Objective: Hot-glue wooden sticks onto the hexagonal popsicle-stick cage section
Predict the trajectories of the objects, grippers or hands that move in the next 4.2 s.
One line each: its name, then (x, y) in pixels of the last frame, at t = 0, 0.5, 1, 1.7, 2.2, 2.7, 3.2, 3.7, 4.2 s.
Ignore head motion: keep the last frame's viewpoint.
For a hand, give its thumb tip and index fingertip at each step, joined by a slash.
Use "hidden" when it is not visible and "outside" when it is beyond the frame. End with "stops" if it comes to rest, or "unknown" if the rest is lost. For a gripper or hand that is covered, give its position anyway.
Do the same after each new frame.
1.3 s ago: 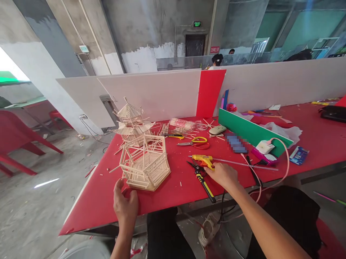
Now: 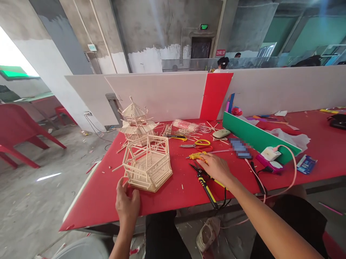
hexagonal wooden stick cage: (148, 163) (149, 164) (150, 163) (151, 163) (151, 163) (150, 168) (149, 169) (138, 168) (138, 167)
left hand: (135, 190)/(123, 178) (135, 189)/(123, 178) (135, 190)/(121, 179) (133, 191)/(123, 176) (132, 192)/(131, 184) (125, 192)/(128, 183) (135, 203)/(136, 194) (124, 192)/(126, 188) (124, 192)/(126, 189)
right hand: (200, 160)/(199, 158) (175, 178)/(170, 164) (175, 185)/(172, 167) (175, 187)/(168, 173) (175, 188)/(168, 174) (172, 193)/(162, 182) (176, 184)/(175, 165) (175, 159)/(171, 149) (168, 155)/(166, 145)

